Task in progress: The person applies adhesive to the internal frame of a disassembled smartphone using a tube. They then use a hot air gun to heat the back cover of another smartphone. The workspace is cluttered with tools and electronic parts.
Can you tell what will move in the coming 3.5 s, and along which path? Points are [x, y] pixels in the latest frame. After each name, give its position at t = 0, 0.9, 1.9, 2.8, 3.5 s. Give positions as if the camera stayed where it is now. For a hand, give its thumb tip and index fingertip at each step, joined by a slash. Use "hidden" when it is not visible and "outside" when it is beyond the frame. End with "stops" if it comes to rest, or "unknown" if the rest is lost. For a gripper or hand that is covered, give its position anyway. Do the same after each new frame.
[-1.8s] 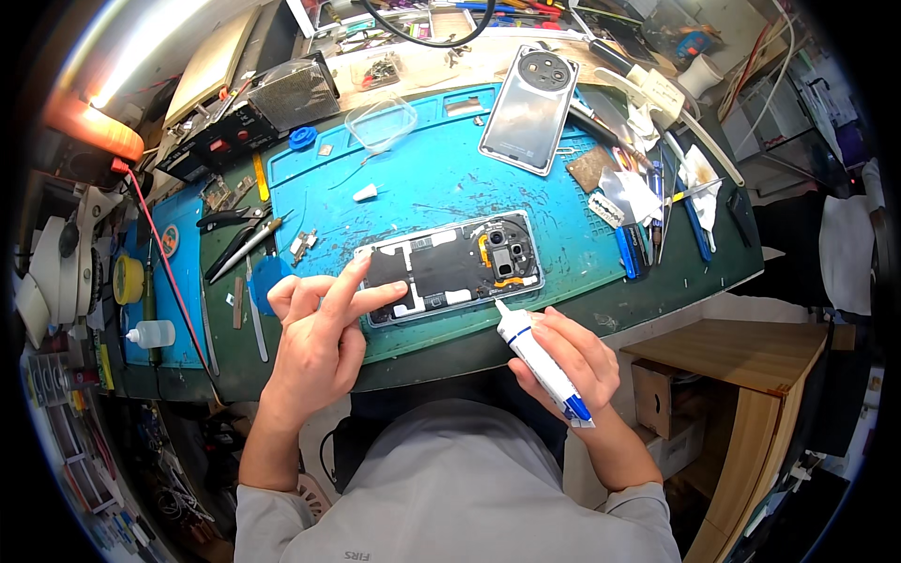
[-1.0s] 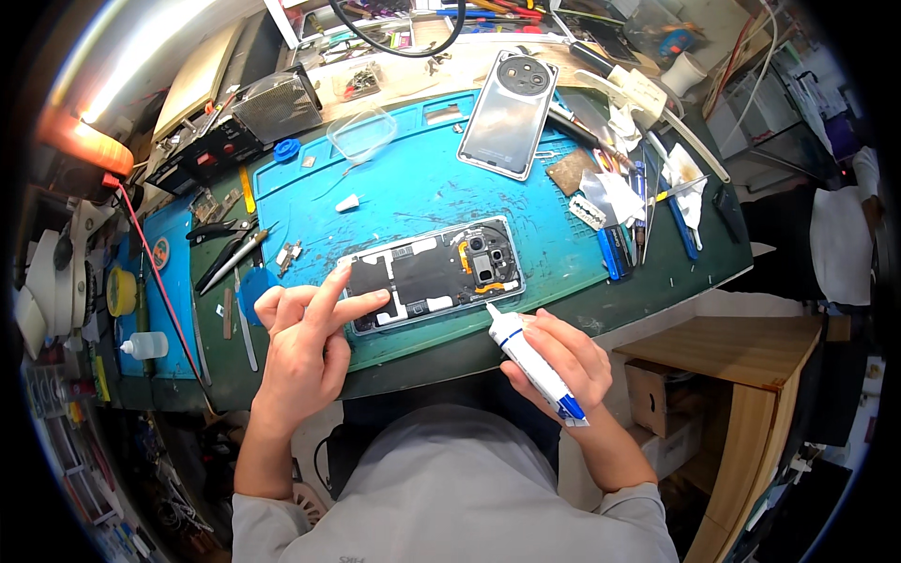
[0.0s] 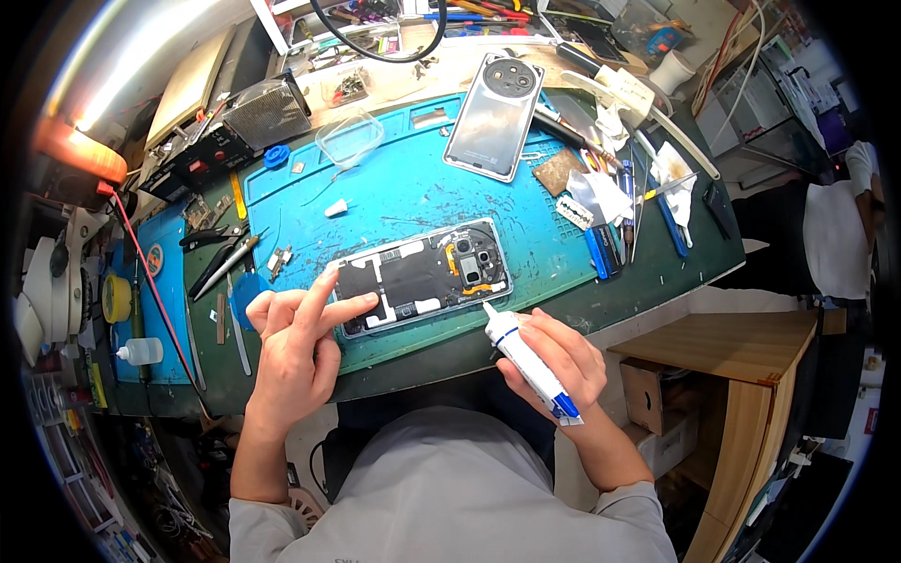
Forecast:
white and blue B-7000 glue tube: [532, 365] [544, 361] [550, 360] [573, 343] [648, 406]
right hand: [497, 361]/[524, 328] [509, 355]/[538, 323] [519, 346]/[543, 321] [555, 326]/[579, 295] [659, 408]/[658, 398]

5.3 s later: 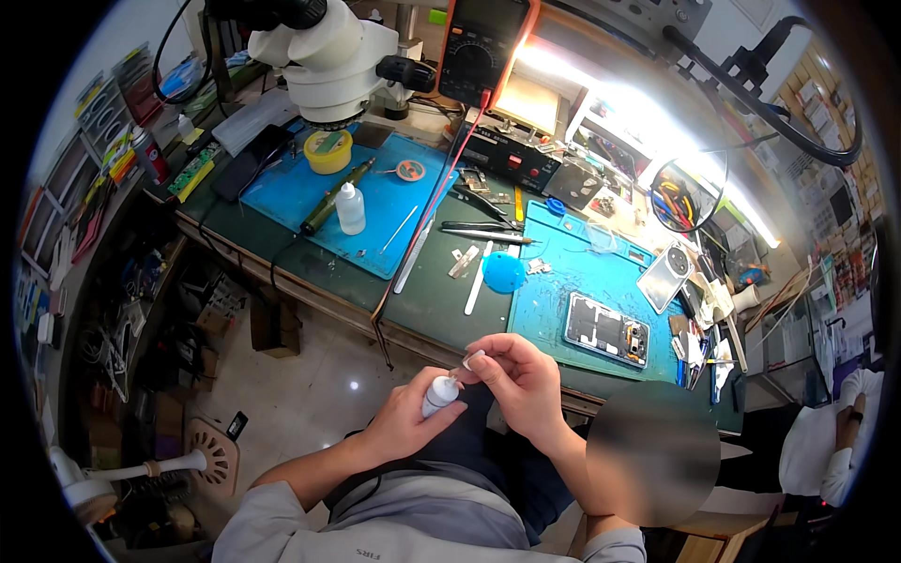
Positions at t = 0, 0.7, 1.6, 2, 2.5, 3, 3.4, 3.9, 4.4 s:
white and blue B-7000 glue tube: [438, 398] [438, 401] [399, 439] [398, 445] [379, 281] [446, 238] [437, 241] stops
small white glue cap: [472, 362] [465, 378] hidden hidden [407, 250] [471, 208] hidden hidden hidden
yellow air blow gun with coiled hose: hidden hidden hidden hidden hidden hidden [102, 508] [105, 525] [187, 531]
left hand: [460, 408]/[452, 382] [461, 413]/[453, 380] [412, 457]/[413, 428] [409, 465]/[405, 439] [397, 304]/[397, 262] [443, 321]/[445, 295] [212, 459]/[216, 461] [116, 511]/[118, 515] [209, 523]/[203, 519]
right hand: [474, 359]/[470, 349] [463, 384]/[459, 371] [429, 448]/[442, 442] [421, 450]/[434, 450] [464, 437]/[458, 422] [485, 450]/[490, 450] [464, 434]/[475, 424] [431, 457]/[440, 447] [363, 480]/[365, 467]

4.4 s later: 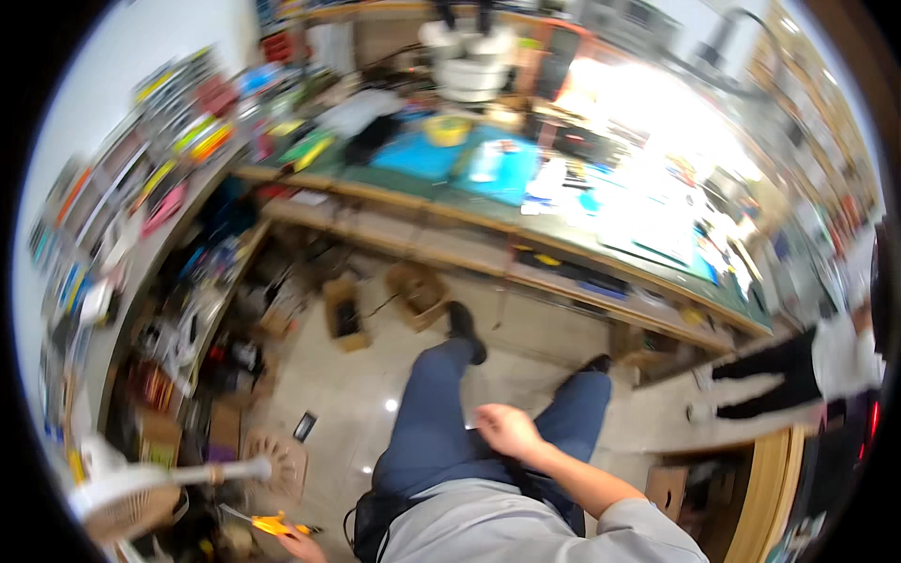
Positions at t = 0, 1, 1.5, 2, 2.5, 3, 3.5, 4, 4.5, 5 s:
yellow air blow gun with coiled hose: [273, 525] [785, 392] [753, 272] [745, 259] [747, 255] [744, 249] [747, 248] [746, 245] stops
left hand: [285, 524]/[276, 521] [626, 272]/[641, 247] [674, 208]/[675, 206] [686, 202]/[692, 243] stops
right hand: [482, 425]/[480, 414] [790, 402]/[772, 395] [730, 322]/[727, 355] [730, 300]/[732, 331] [734, 295]/[745, 331] [730, 286]/[740, 320] [734, 287]/[744, 318] [731, 282]/[740, 314] stops

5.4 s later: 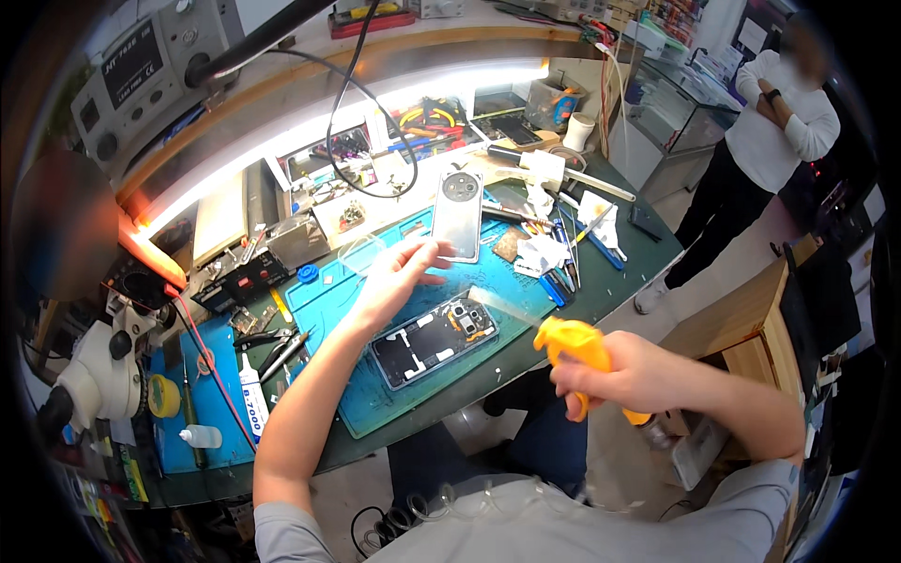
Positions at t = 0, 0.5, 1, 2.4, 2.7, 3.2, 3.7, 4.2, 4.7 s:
yellow air blow gun with coiled hose: [573, 345] [679, 404] [718, 337] [382, 552] outside [394, 562] [459, 505] [547, 461] [481, 475]
phone back cover with round camera window: [458, 215] [460, 209] [365, 487] outside outside outside [302, 552] [322, 353] [330, 370]
left hand: [427, 243]/[447, 245] [466, 216]/[433, 187] [375, 491]/[379, 452] outside/[319, 541] outside/[320, 541] outside/[325, 540] [318, 551]/[305, 519] [325, 355]/[308, 335] [330, 378]/[276, 349]
right hand: [563, 374]/[579, 393] [686, 403]/[642, 402] [730, 341]/[693, 337] outside/[413, 555] outside/[421, 560] outside/[423, 558] [456, 521]/[415, 512] [552, 454]/[517, 455] [482, 476]/[450, 476]

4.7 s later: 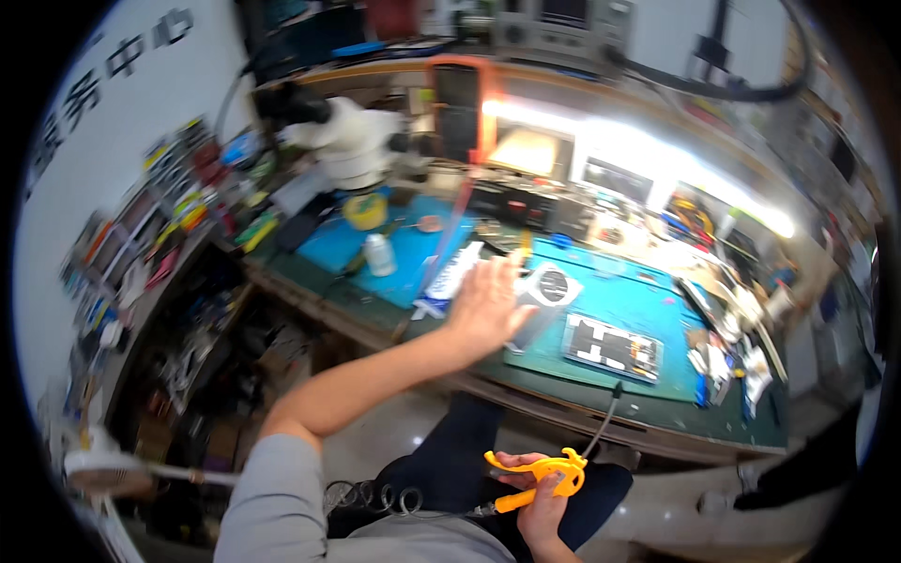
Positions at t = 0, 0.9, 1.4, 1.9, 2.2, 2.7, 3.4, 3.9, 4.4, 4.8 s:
yellow air blow gun with coiled hose: [555, 476] [140, 523] hidden hidden hidden hidden hidden hidden hidden hidden
left hand: [533, 315]/[521, 261] [150, 525]/[150, 531] [149, 487]/[148, 488] [231, 449]/[209, 438] [326, 442]/[305, 409] [549, 65]/[526, 10] [533, 119]/[537, 84] [530, 228]/[540, 195] [523, 230]/[525, 183] [501, 213]/[493, 170]
right hand: [560, 474]/[527, 459] [324, 489]/[311, 452] [382, 494]/[394, 463] [468, 464]/[485, 445] [546, 434]/[557, 416] [721, 397]/[725, 389] [820, 367]/[824, 348] [611, 46]/[640, 53] [569, 56]/[605, 69] [573, 54]/[605, 68]

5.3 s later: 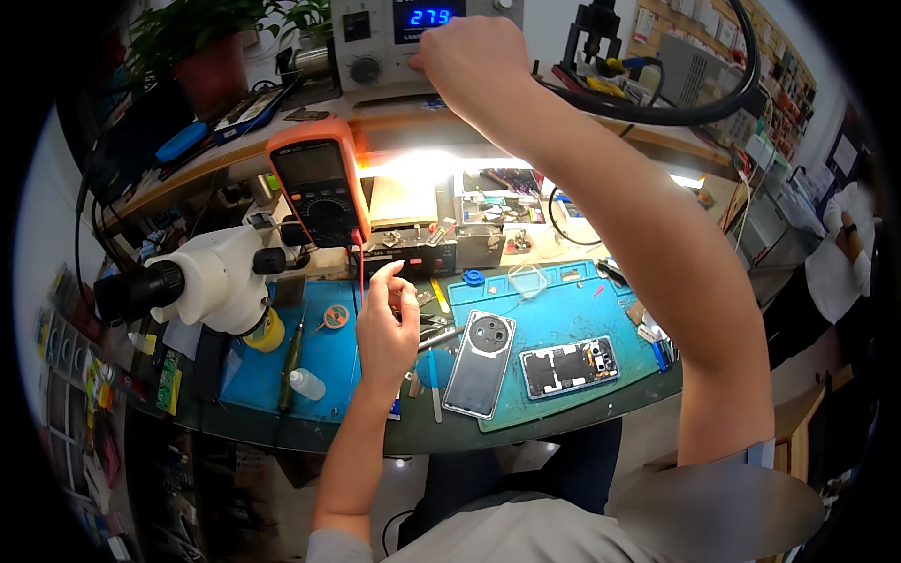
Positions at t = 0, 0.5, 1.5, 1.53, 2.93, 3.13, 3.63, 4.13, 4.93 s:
phone back cover with round camera window: [479, 365] [479, 365] [479, 365] [479, 365] [478, 342] [467, 329] [439, 304] [356, 338] [375, 373]
black hot air gun with hose: [601, 14] [601, 14] [601, 14] [601, 14] [601, 14] outside [594, 117] [516, 361] [526, 364]
left hand: [410, 291]/[401, 266] [419, 297]/[411, 274] [424, 299]/[413, 276] [425, 300]/[414, 277] [486, 347]/[484, 320] [473, 332]/[479, 306] [374, 272]/[455, 269] [305, 312]/[370, 288] [334, 345]/[390, 326]
right hand: [416, 64]/[449, 66] [439, 71]/[434, 70] [437, 76]/[443, 84] [440, 77]/[442, 85] outside outside/[610, 11] outside [464, 385]/[480, 368] [497, 366]/[516, 337]

